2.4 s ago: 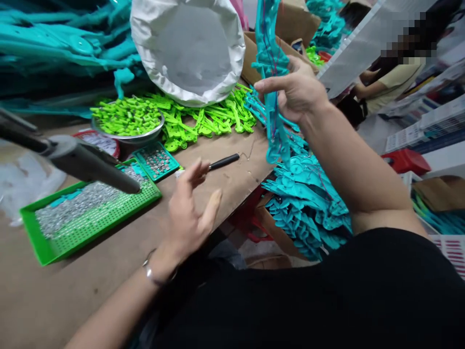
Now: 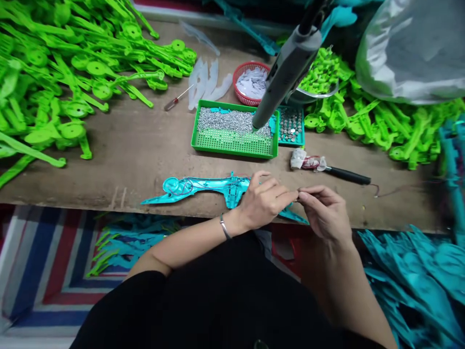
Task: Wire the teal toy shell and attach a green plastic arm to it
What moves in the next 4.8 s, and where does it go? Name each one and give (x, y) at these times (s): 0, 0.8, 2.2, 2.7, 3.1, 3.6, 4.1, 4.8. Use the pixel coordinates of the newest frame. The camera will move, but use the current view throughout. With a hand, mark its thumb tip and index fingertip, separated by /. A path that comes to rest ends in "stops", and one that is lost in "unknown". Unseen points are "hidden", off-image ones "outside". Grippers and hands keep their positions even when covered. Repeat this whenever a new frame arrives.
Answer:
thin red and blue wires: (294, 194) (233, 180) (250, 175) (259, 181) (251, 220) (246, 193) (254, 189) (252, 188)
left hand: (293, 197)/(298, 195) (184, 178)/(190, 176) unknown
right hand: (299, 194)/(303, 191) (194, 186)/(196, 187) (394, 182)/(400, 186) (372, 197)/(373, 197) (362, 188)/(368, 182) (255, 199)/(247, 185) (264, 189)/(262, 192) (257, 186)/(256, 191)

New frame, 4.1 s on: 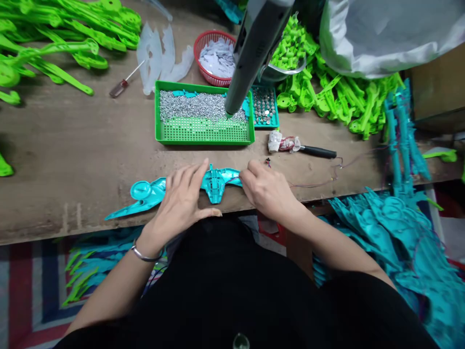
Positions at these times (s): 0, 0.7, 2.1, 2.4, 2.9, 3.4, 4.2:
thin red and blue wires: (236, 180) (233, 180) (232, 184) (232, 184) (230, 184) (227, 184) (214, 187)
left hand: (220, 207)/(212, 160) (225, 199)/(209, 162) (218, 181)/(217, 180) (216, 180)/(218, 182) (218, 186)/(217, 185) (211, 198)/(215, 200) (197, 185)/(195, 189)
right hand: (245, 179)/(244, 182) (238, 177)/(238, 182) (236, 183)/(234, 187) (240, 182)/(239, 188) (236, 183)/(235, 187) (225, 183)/(226, 185) (229, 185)/(221, 188)

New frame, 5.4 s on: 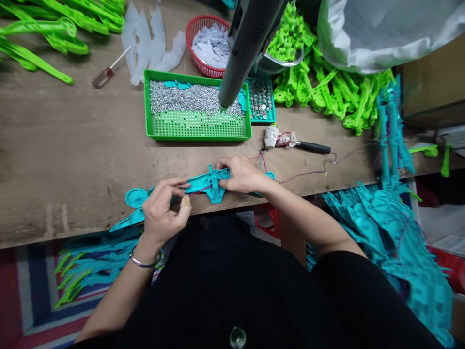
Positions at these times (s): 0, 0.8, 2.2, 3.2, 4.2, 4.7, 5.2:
teal plastic toy shell: (213, 182) (215, 177) (222, 178) (240, 170) stops
green plastic arm: hidden hidden hidden hidden (43, 99) (148, 171) (148, 178)
thin red and blue wires: (207, 187) (217, 176) (194, 182) (157, 173) (204, 165) (201, 167) (199, 168)
left hand: (187, 200)/(186, 199) (159, 190)/(154, 190) unknown
right hand: (223, 181)/(217, 173) (270, 149)/(263, 152) (244, 170)/(239, 171) (145, 172)/(144, 173) (192, 162)/(192, 165) stops

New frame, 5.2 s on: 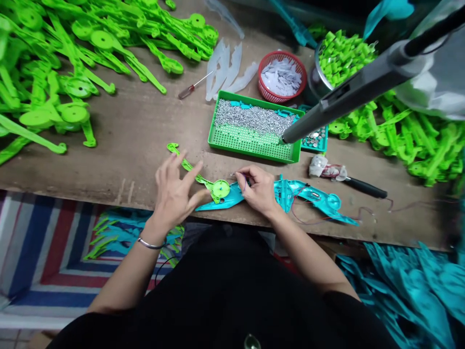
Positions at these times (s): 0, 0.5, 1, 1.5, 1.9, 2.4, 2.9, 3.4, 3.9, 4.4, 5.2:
thin red and blue wires: (243, 179) (212, 178) (206, 176) (198, 169) (200, 172) (203, 176) (200, 182) (194, 175) (196, 177) (189, 175) (191, 176)
left hand: (210, 190)/(202, 166) (203, 186)/(199, 181) (200, 185)/(196, 179) (189, 180)/(183, 171) (201, 181)/(196, 174) (205, 182)/(196, 175) (206, 186)/(194, 177) (204, 185)/(193, 172) (197, 177)/(188, 166) (198, 176)/(187, 167) (197, 176)/(187, 162)
right hand: (238, 174)/(236, 177) (204, 178)/(203, 181) (201, 178)/(204, 180) (203, 177)/(204, 180) (205, 180)/(206, 182) (210, 183)/(204, 182) (206, 198)/(204, 185) (194, 174)/(183, 175) (195, 173)/(191, 176) (191, 176)/(174, 172) (189, 165)/(182, 167)

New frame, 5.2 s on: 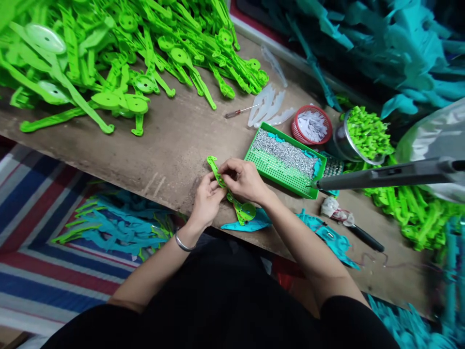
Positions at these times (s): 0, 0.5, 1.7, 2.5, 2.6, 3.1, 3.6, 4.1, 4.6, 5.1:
thin red and blue wires: (223, 186) (221, 185) (222, 185) (221, 184) (221, 185) (228, 193) (237, 202) stops
left hand: (230, 188)/(221, 173) (229, 188)/(221, 173) (228, 188)/(221, 175) (228, 189)/(220, 175) (228, 188)/(220, 174) (231, 188)/(217, 177) (238, 197)/(219, 177) (238, 199)/(212, 167) (241, 199)/(204, 161) (240, 201)/(231, 182)
right hand: (225, 176)/(218, 176) (224, 178)/(220, 174) (224, 177)/(216, 177) (224, 182)/(213, 180) (225, 184)/(213, 180) (249, 183)/(239, 170) (240, 212)/(236, 209) (242, 212)/(238, 206) (246, 206)/(243, 208) (245, 214)/(242, 214)

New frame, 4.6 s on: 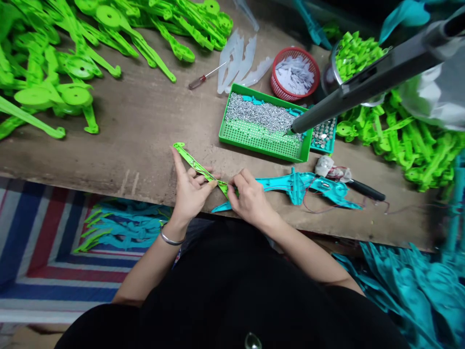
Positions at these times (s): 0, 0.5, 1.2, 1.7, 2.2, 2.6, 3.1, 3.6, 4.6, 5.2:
thin red and blue wires: (220, 184) (222, 184) (223, 182) (225, 182) (226, 182) (226, 182) (228, 181) (227, 181) (230, 185) (241, 184)
left hand: (221, 180)/(174, 147) (222, 181)/(211, 163) (217, 183)/(204, 156) (221, 200)/(230, 188) (222, 198)/(228, 186) (222, 197)/(228, 186) (222, 197)/(229, 186) (222, 198)/(229, 186) (222, 197)/(230, 187) (241, 208)/(245, 183)
right hand: (231, 185)/(229, 188) (232, 193)/(229, 193) (237, 188)/(238, 194) (235, 188)/(230, 189) (236, 192)/(230, 188) (234, 191)/(232, 193) (235, 187)/(233, 190) (236, 184)/(234, 185) (236, 188)/(235, 186) (251, 184)/(248, 186)

